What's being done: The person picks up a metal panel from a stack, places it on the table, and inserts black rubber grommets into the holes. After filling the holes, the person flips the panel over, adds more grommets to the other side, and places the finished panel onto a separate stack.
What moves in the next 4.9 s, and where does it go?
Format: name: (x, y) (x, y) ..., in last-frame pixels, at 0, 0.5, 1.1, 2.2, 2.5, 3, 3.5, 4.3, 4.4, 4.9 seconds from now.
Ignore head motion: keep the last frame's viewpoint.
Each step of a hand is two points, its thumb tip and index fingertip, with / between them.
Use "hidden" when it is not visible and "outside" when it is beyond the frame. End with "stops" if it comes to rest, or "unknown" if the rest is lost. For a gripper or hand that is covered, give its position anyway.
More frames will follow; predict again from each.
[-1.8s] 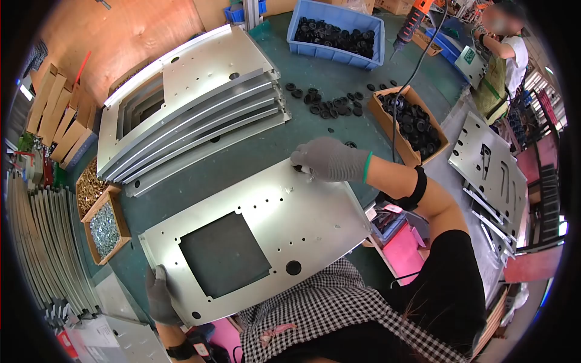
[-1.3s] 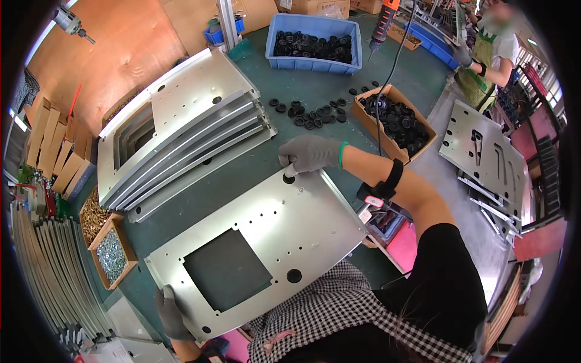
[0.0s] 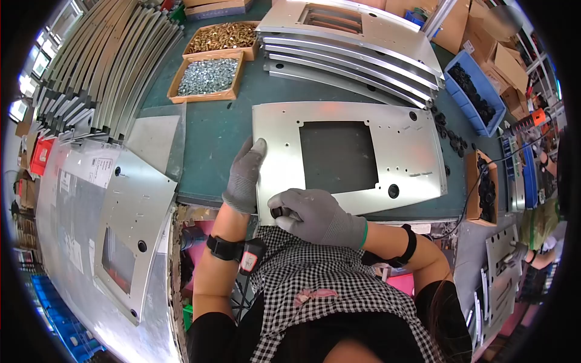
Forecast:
silver metal panel with square cutout: (359, 156) (354, 156) (354, 155) (119, 236) (121, 227) (130, 206) stops
silver metal panel with square cutout: (356, 25) (356, 25) (356, 25) (356, 25) (356, 25) (359, 31) (362, 34) (347, 184) (344, 185) (344, 170)
small black rubber grommet: (413, 116) (409, 117) (411, 117) (119, 141) (110, 170) (110, 172) (110, 172) hidden hidden hidden
small black rubber grommet: (277, 212) (276, 214) (275, 214) (132, 323) (131, 310) hidden hidden hidden hidden hidden
large black rubber grommet: (447, 170) (447, 170) (447, 170) (447, 170) (447, 170) (447, 170) (447, 170) (447, 170) (447, 170) (413, 181)
left hand: (261, 139)/(274, 133) (259, 140)/(273, 135) (260, 140)/(271, 136) (89, 295)/(95, 279) (98, 290)/(97, 287) (132, 259)/(126, 258) (151, 259)/(123, 253) (279, 120)/(285, 124) (280, 124)/(288, 129) (274, 125)/(282, 131)
right hand: (282, 220)/(276, 204) (283, 219)/(278, 208) (283, 217)/(278, 208) (329, 190)/(330, 185) (318, 165)/(318, 159) (389, 53)/(392, 40) (399, 23)/(394, 9) (467, 153)/(466, 145) (459, 169)/(458, 165) (419, 191)/(418, 177)

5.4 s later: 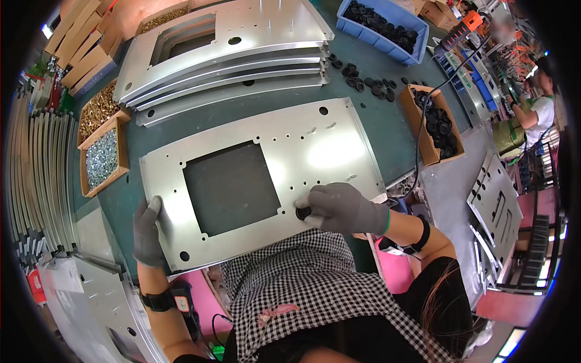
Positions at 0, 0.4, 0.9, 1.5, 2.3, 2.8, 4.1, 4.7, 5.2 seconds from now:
silver metal panel with square cutout: (268, 178) (268, 178) (273, 176) (273, 176) (275, 171) (275, 174) (225, 199) (210, 206) (239, 196)
large black rubber grommet: (303, 212) (301, 214) (302, 212) (302, 212) (303, 212) (302, 214) (297, 218) (286, 222) (203, 278)
small black rubber grommet: hidden hidden hidden (329, 99) (323, 112) (324, 112) (302, 128) (283, 138) (315, 135)
left hand: (156, 198)/(168, 189) (156, 197)/(167, 187) (158, 198)/(168, 186) (157, 197)/(167, 186) (159, 192)/(166, 178) (158, 197)/(162, 183) (157, 213)/(169, 186) (156, 211)/(165, 185) (169, 202)/(177, 198)
right hand: (309, 217)/(302, 206) (314, 214)/(298, 208) (310, 195)/(304, 189) (335, 102)/(329, 98) (327, 113)/(323, 107) (332, 114)/(326, 101) (193, 258)/(184, 248) (195, 252)/(189, 248) (193, 249)/(191, 232)

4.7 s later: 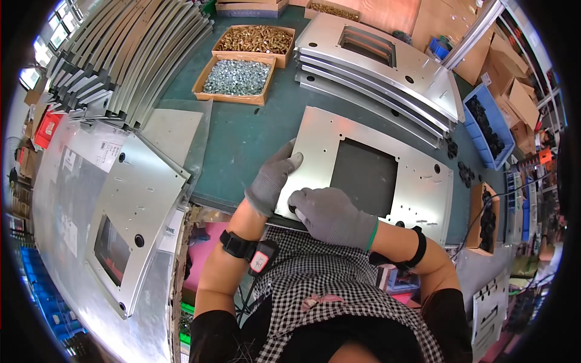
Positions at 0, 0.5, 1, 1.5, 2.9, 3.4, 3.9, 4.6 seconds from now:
silver metal panel with square cutout: (379, 180) (388, 183) (166, 203) (126, 212) (168, 184) stops
silver metal panel with square cutout: (390, 56) (390, 56) (390, 56) (390, 56) (391, 51) (396, 151) (372, 185) (366, 193)
large black rubber grommet: (400, 224) (297, 236) (207, 236) (137, 226) hidden hidden hidden hidden
small black rubber grommet: (438, 168) (444, 178) (186, 89) (120, 148) hidden hidden hidden hidden
small black rubber grommet: (293, 207) (302, 211) (137, 318) (115, 299) hidden hidden hidden hidden
left hand: (302, 155)/(311, 140) (310, 156)/(307, 158) (95, 289)/(100, 274) (95, 282)/(93, 281) (279, 73)/(271, 68) (307, 106)/(301, 102) (316, 144)/(316, 146) (306, 145)/(308, 150)
right hand: (300, 211)/(296, 203) (305, 206)/(311, 192) (401, 164)/(401, 156) (381, 130)/(383, 124) (379, 46)/(387, 53) (376, 199)/(391, 196) (491, 207)/(492, 204) (463, 208)/(465, 203)

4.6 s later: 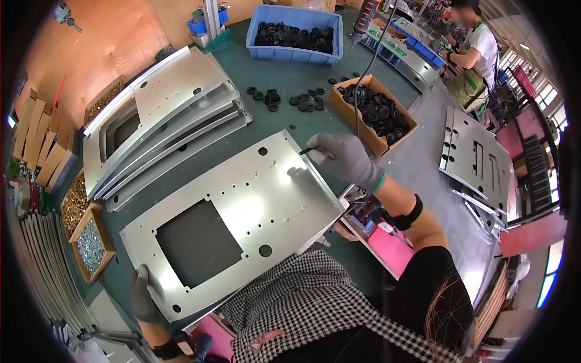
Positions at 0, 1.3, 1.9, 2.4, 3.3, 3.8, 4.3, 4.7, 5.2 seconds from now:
silver metal panel with square cutout: (231, 227) (221, 230) (226, 228) (227, 226) (226, 225) (220, 226) (178, 264) (168, 279) (182, 266)
large black rubber grommet: (305, 151) (260, 252) (259, 254) (258, 250) (261, 249) (257, 254) (222, 285) (214, 296) (193, 337)
small black rubber grommet: hidden hidden hidden (252, 140) (257, 148) (255, 153) (188, 223) (165, 260) (195, 236)
small black rubber grommet: hidden hidden hidden hidden hidden (258, 96) (186, 296) (182, 299) (187, 298)
left hand: (143, 268)/(151, 262) (140, 265)/(150, 263) (141, 267)/(149, 258) (141, 266)/(148, 254) (141, 265)/(146, 255) (143, 272)/(146, 258) (145, 276)/(149, 249) stops
right hand: (315, 153)/(313, 146) (270, 240)/(258, 230) (245, 166)/(249, 160) (264, 140)/(261, 137) (265, 151)/(260, 143) (265, 99)/(268, 96) (193, 297)/(182, 288) (188, 301)/(181, 292) (186, 296)/(178, 280)

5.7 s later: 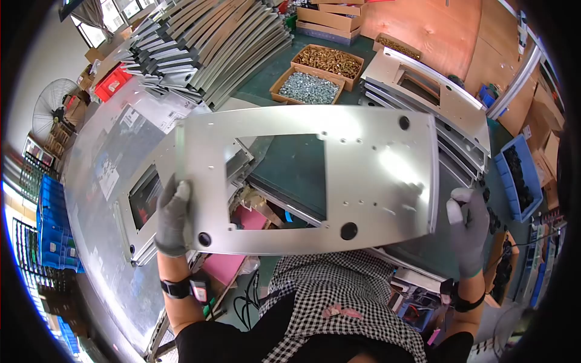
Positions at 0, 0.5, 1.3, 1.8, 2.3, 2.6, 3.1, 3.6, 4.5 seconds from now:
silver metal panel with square cutout: (313, 180) (171, 176) (222, 151) stops
silver metal panel with square cutout: (436, 93) (436, 93) (435, 99) (443, 151) (409, 214) (406, 216) stops
large black rubber grommet: (349, 231) (179, 197) (220, 173) hidden hidden hidden hidden hidden hidden
small black rubber grommet: (404, 123) (187, 119) (235, 83) hidden hidden hidden hidden hidden hidden
small black rubber grommet: (204, 239) (128, 254) hidden hidden hidden hidden hidden hidden hidden
left hand: (187, 180)/(196, 170) (109, 224)/(112, 222) (352, 145)/(348, 125) (365, 86)/(332, 56) (369, 146)/(369, 153) (369, 158)/(368, 165) (364, 155)/(361, 166) (358, 156)/(357, 163) (359, 158)/(357, 168)
right hand: (450, 204)/(455, 197) (413, 177)/(415, 172) (431, 106)/(432, 98) (514, 180)/(496, 168) (521, 243)/(520, 241) (498, 266)/(501, 262) (482, 241)/(484, 239) (484, 243)/(486, 238) (492, 246)/(493, 244)

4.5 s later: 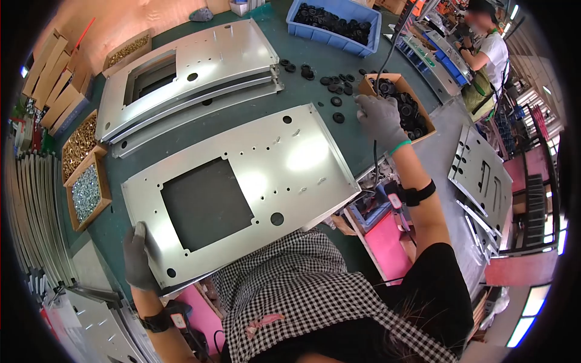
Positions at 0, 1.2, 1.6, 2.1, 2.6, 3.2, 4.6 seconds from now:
large black rubber grommet: (359, 106) (275, 222) (276, 220) (276, 220) (277, 220) (275, 219) (277, 224)
small black rubber grommet: hidden hidden hidden hidden hidden (324, 82) (287, 121)
right hand: (360, 109)/(360, 105) (281, 229)/(271, 216) (284, 227)/(274, 216) (287, 218)/(274, 207) (281, 210)/(274, 199) (328, 85)/(331, 83) (293, 126)/(290, 121)

